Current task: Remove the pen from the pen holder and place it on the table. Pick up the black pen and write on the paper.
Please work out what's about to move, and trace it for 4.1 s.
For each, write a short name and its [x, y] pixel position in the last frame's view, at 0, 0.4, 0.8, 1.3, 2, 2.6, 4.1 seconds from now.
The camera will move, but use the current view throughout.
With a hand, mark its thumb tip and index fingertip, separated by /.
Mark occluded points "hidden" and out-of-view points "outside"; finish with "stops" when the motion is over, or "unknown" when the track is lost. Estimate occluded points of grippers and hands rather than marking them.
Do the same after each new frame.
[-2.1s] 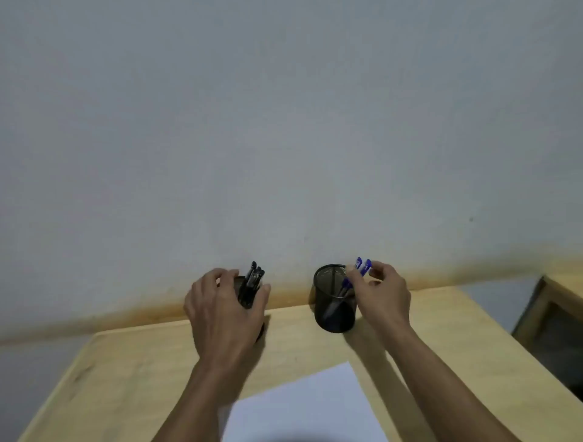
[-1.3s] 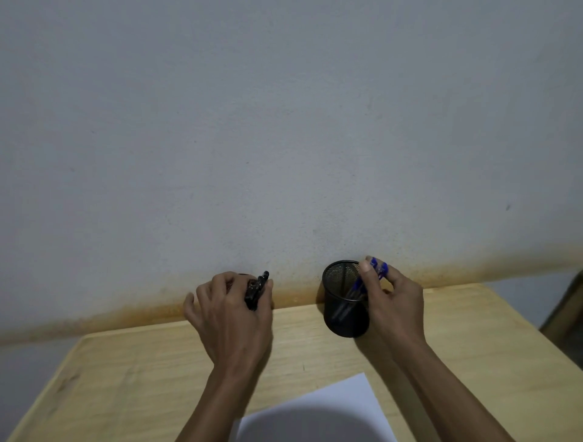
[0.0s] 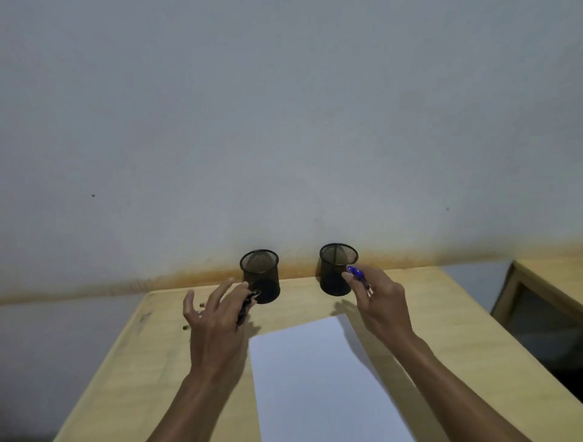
black gel pen with clear barrel: [223, 324] [216, 341] [218, 335] [214, 361] [214, 361] [212, 354] [358, 308]
black gel pen with smoky barrel: [224, 318] [221, 333] [225, 331] stops
black gel pen with clear barrel: [230, 300] [230, 322] [228, 316] stops
pair of blue gel pens: [372, 283] [369, 313] stops
clear pen cap with black clip: hidden hidden hidden hidden [238, 356] hidden [202, 353]
left hand: [247, 305]/[253, 295] [249, 334]/[250, 321] [268, 322]/[243, 298] [267, 316]/[235, 291] [238, 358]/[222, 334] [196, 380]/[176, 367] [212, 352]/[210, 358]
right hand: [348, 278]/[349, 272] [345, 305]/[342, 311] [336, 302]/[341, 293] [344, 298]/[348, 290] [306, 336]/[303, 324] [223, 349]/[213, 348] [333, 310]/[348, 306]

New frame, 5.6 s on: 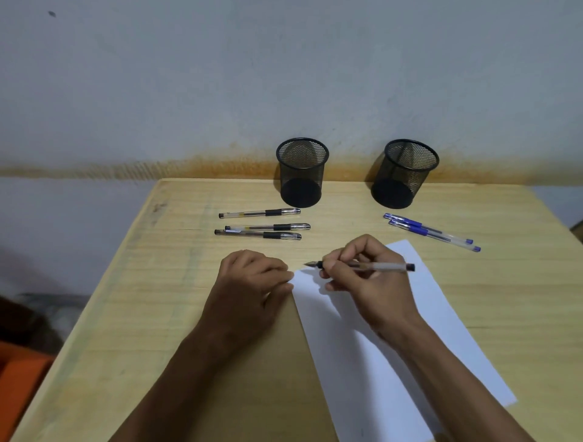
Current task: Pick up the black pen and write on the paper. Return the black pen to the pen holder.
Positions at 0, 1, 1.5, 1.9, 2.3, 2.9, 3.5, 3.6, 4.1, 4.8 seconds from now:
black gel pen with clear barrel: [362, 266] [339, 266] [336, 268] [337, 267] [339, 265] [343, 268] [343, 267] [346, 267] [356, 260] [396, 270]
left hand: [287, 284]/[289, 277] [280, 287]/[283, 271] [281, 288]/[282, 271] [281, 288]/[282, 272] [282, 288]/[282, 272] [281, 288]/[281, 273] [281, 289]/[281, 272] [281, 288]/[281, 271] [281, 288]/[281, 271] [242, 271]/[239, 269]
right hand: [330, 265]/[341, 265] [297, 270]/[309, 273] [293, 272]/[308, 277] [294, 269]/[310, 275] [299, 270]/[314, 276] [303, 273]/[318, 278] [306, 271]/[321, 277] [308, 271]/[323, 278] [314, 266]/[324, 270] [347, 265]/[356, 256]

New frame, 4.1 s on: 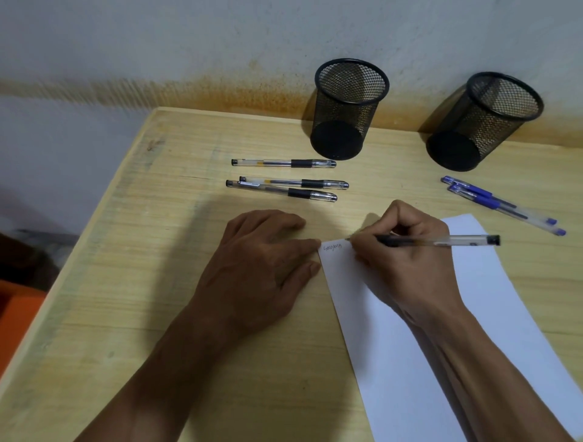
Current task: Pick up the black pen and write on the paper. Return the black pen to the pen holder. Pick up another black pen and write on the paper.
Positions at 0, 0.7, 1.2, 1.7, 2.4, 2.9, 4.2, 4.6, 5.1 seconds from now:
black gel pen with clear barrel: [424, 241] [478, 257] [574, 316] [550, 315] [451, 200] [493, 74] [363, 98] stops
clear pen cap with black clip: hidden [263, 236] [393, 285] [427, 334] [425, 241] [575, 34] [399, 62] stops
left hand: [311, 263]/[310, 240] [262, 238]/[258, 234] [379, 287]/[395, 284] [421, 331]/[438, 332] [424, 238]/[419, 253] [361, 131]/[333, 113] [378, 93]/[338, 67] [334, 133]/[296, 92] [295, 237]/[277, 215]
right hand: [355, 239]/[369, 246] [414, 247]/[426, 235] [513, 296]/[518, 301] [513, 326]/[511, 331] [424, 239]/[432, 212] [511, 52]/[530, 57] [411, 66]/[418, 78] [373, 163]/[372, 163] [308, 196]/[302, 188]

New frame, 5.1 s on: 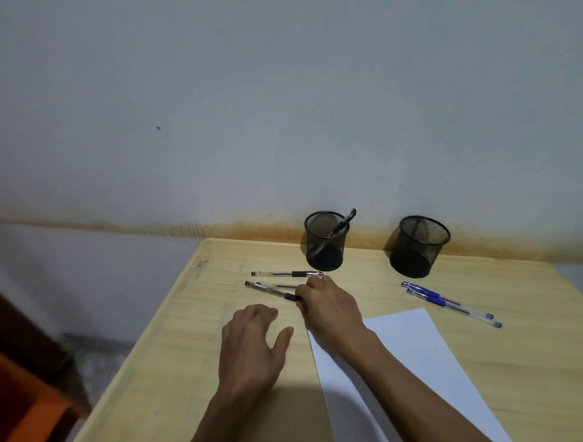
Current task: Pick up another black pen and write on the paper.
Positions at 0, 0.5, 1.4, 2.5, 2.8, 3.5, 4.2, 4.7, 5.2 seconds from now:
black gel pen with smoky barrel: [281, 293] [315, 262] [412, 354] [436, 343] [430, 345] [380, 327] [372, 327] [376, 326] [377, 326]
clear pen cap with black clip: hidden hidden [349, 360] [295, 300] stops
left hand: [290, 325]/[279, 310] [316, 328]/[305, 299] [371, 369]/[371, 362] [298, 304]/[292, 312] [300, 304]/[291, 316] [319, 346]/[315, 336] stops
right hand: [301, 296]/[298, 291] [326, 286]/[313, 273] [383, 345]/[385, 342] [385, 341]/[390, 340] [382, 344]/[387, 343] [341, 332]/[346, 330] [339, 331]/[347, 332] stops

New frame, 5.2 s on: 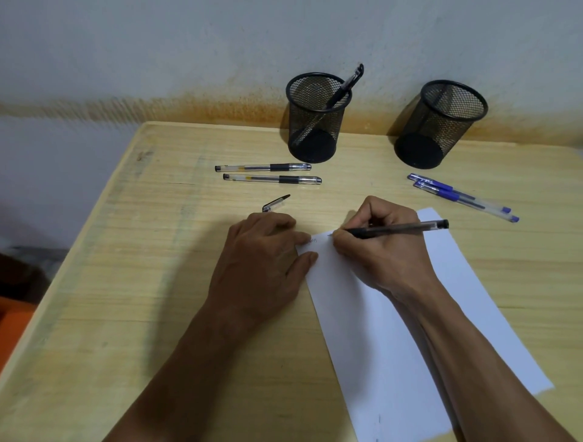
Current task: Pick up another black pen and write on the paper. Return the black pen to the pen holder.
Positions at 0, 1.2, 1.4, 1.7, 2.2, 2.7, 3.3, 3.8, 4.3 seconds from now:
black gel pen with smoky barrel: [391, 230] [390, 231] [418, 218] [405, 224] [441, 227] [502, 243] [475, 243] [463, 238] [544, 247]
clear pen cap with black clip: [275, 203] [275, 203] [275, 203] [278, 201] [279, 201] [352, 231] [362, 253] [378, 251] [440, 260]
left hand: [311, 254]/[304, 238] [311, 254]/[305, 238] [308, 253]/[304, 237] [278, 218]/[275, 205] [277, 201]/[276, 203] [362, 247]/[363, 234] [365, 275]/[369, 258] [375, 269]/[380, 253] [447, 283]/[461, 265]
right hand: [339, 234]/[349, 236] [342, 235]/[354, 239] [360, 223]/[366, 223] [352, 220]/[357, 213] [394, 225]/[399, 218] [485, 225]/[463, 229] [455, 233]/[439, 239] [444, 229]/[433, 229] [520, 246]/[505, 251]

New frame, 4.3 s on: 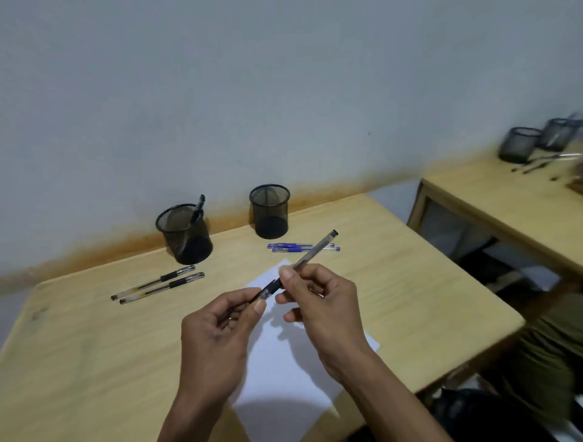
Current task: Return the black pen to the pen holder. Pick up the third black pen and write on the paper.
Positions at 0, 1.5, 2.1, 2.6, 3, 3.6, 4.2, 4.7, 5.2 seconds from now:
black gel pen with smoky barrel: [296, 266] outside hidden hidden hidden hidden hidden hidden hidden
black gel pen with clear barrel: [162, 288] [162, 288] [162, 288] [162, 288] [162, 288] [167, 289] [229, 248] [234, 250] [242, 256]
clear pen cap with black clip: [196, 276] [196, 276] [196, 276] [196, 276] [196, 276] [199, 276] [202, 275] [205, 280] [177, 296]
left hand: [264, 307]/[262, 293] [480, 330]/[464, 301] [480, 331]/[462, 302] [440, 321]/[432, 305] [225, 310]/[224, 304] [155, 292]/[149, 288] [207, 270]/[208, 262] [207, 272]/[210, 283] [166, 296]/[158, 319]
right hand: [283, 271]/[282, 276] outside outside [487, 324]/[488, 320] [253, 315]/[252, 320] [180, 283]/[175, 281] [216, 252]/[215, 253] [226, 249]/[220, 255] [218, 270]/[227, 263]

